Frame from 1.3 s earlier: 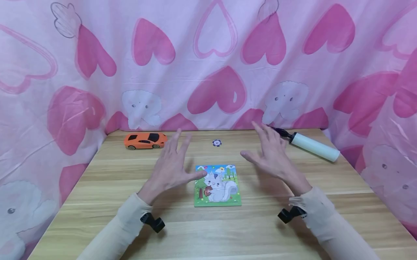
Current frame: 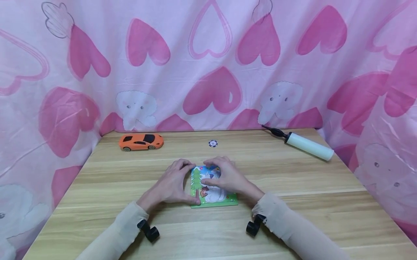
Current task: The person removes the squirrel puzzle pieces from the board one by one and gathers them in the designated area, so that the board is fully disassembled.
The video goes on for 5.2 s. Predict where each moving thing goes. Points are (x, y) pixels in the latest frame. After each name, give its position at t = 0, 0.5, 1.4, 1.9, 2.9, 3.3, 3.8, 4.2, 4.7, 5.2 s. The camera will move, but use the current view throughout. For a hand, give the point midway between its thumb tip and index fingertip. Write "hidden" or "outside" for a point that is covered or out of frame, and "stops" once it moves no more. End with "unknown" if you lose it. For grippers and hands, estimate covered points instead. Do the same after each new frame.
puzzle piece with treetop and sky: (201, 173) (201, 173) (201, 174) (202, 173) (202, 171) (212, 154) (239, 135) (262, 133) (280, 140) (284, 156)
right hand: (203, 173) (200, 178) (200, 178) (200, 177) (202, 172) (214, 155) (242, 136) (265, 132) (284, 140) (287, 156)

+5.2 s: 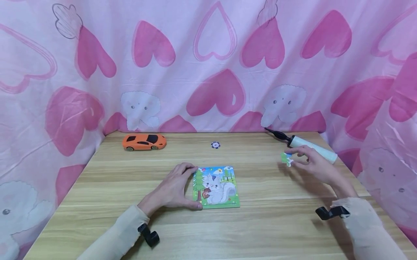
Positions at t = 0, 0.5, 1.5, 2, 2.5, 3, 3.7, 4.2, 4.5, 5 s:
puzzle piece with treetop and sky: (287, 159) (284, 168) stops
right hand: (290, 159) (288, 168) (288, 166) (282, 151) (255, 145) (228, 150) (206, 177) (202, 185) stops

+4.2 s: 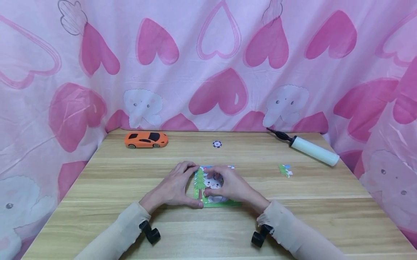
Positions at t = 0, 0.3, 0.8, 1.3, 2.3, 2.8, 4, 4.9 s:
puzzle piece with squirrel face: (205, 184) (205, 184) (206, 184) (206, 183) (206, 183) (206, 183) (233, 157) (285, 140)
right hand: (203, 184) (203, 184) (203, 186) (202, 187) (201, 187) (202, 186) (231, 160) (284, 142)

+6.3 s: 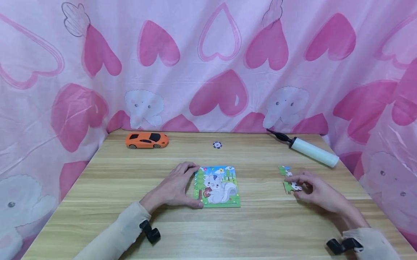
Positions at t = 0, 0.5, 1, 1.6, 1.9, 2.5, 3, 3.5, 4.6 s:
right hand: (291, 189) (291, 189) (291, 189) (293, 180) (285, 167) (249, 150) (225, 153) (210, 174) (204, 197)

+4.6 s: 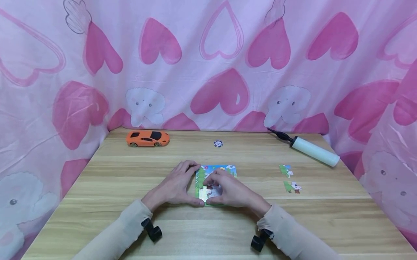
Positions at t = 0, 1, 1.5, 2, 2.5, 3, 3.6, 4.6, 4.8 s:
puzzle piece with trunk and acorn: (206, 194) (208, 192) (207, 188) (223, 163) (252, 146) (285, 141) (303, 158) (300, 204) (300, 205)
right hand: (205, 195) (205, 195) (206, 190) (223, 164) (254, 147) (287, 142) (305, 161) (302, 205) (302, 206)

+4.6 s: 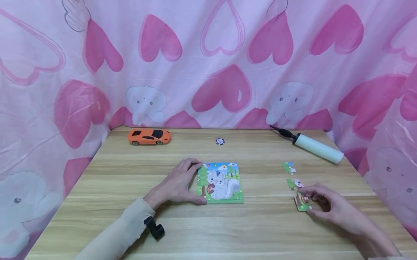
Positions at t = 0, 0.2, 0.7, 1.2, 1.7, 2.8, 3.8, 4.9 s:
right hand: (305, 203) (305, 204) (305, 204) (306, 204) (297, 179) (238, 141) (213, 164) (211, 173)

